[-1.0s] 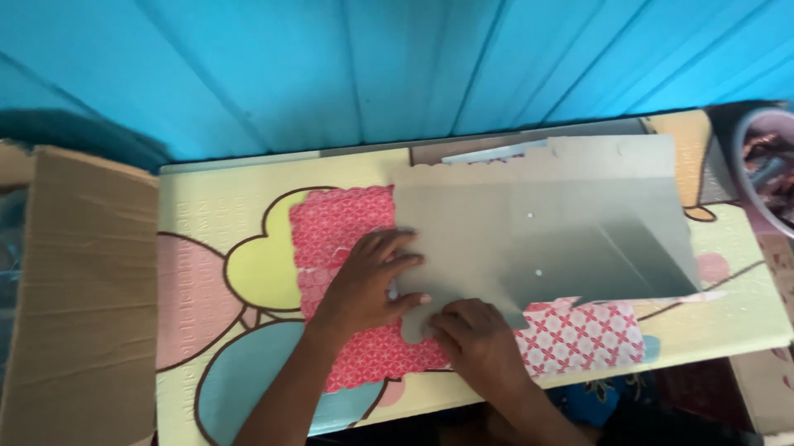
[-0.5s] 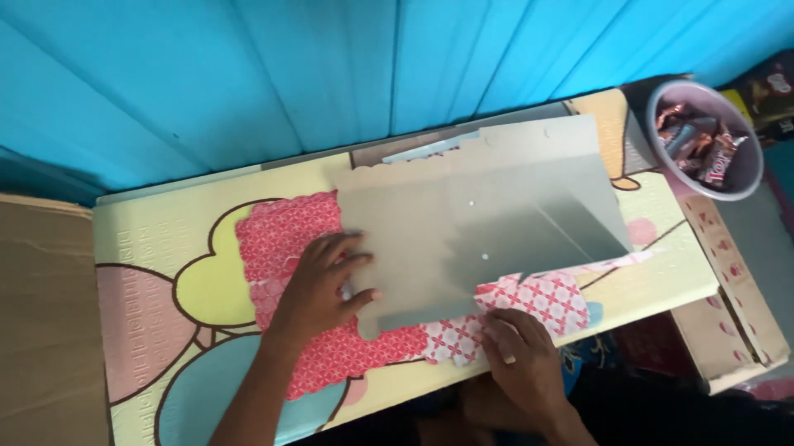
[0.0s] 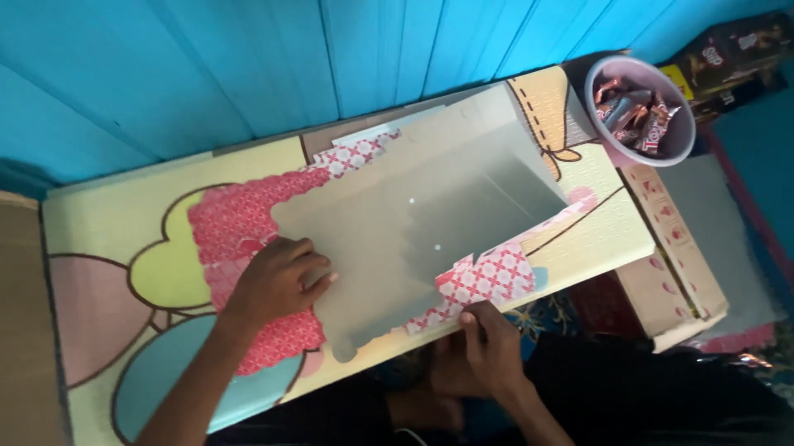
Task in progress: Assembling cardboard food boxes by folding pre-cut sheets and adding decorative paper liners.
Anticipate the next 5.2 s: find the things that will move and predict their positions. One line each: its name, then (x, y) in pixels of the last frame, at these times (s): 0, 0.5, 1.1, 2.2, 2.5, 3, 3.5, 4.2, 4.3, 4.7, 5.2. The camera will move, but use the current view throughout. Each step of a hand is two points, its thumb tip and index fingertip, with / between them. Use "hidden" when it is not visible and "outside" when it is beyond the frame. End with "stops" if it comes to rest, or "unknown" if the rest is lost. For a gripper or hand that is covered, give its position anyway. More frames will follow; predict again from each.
grey pre-cut cardboard box sheet: (424, 219) (415, 220) (415, 220) (416, 221) (415, 225) (411, 226) (406, 223) (402, 226) stops
left hand: (327, 277)/(324, 268) (400, 288)/(376, 288) (416, 295)/(386, 306) (401, 305)/(375, 313) (391, 303)/(376, 314) (376, 310)/(365, 319) (369, 322)/(345, 331) (349, 333)/(325, 347) (343, 331)/(326, 345) (333, 337)/(311, 351) (330, 343)/(308, 353)
right hand: (464, 320)/(462, 321) (420, 371)/(430, 327) (401, 380)/(419, 323) (387, 388)/(407, 325) (383, 379)/(396, 319) (373, 385)/(388, 321) (370, 398)/(393, 332) (358, 403)/(377, 339) (354, 392)/(371, 328) (362, 412)/(373, 351) (356, 412)/(373, 349)

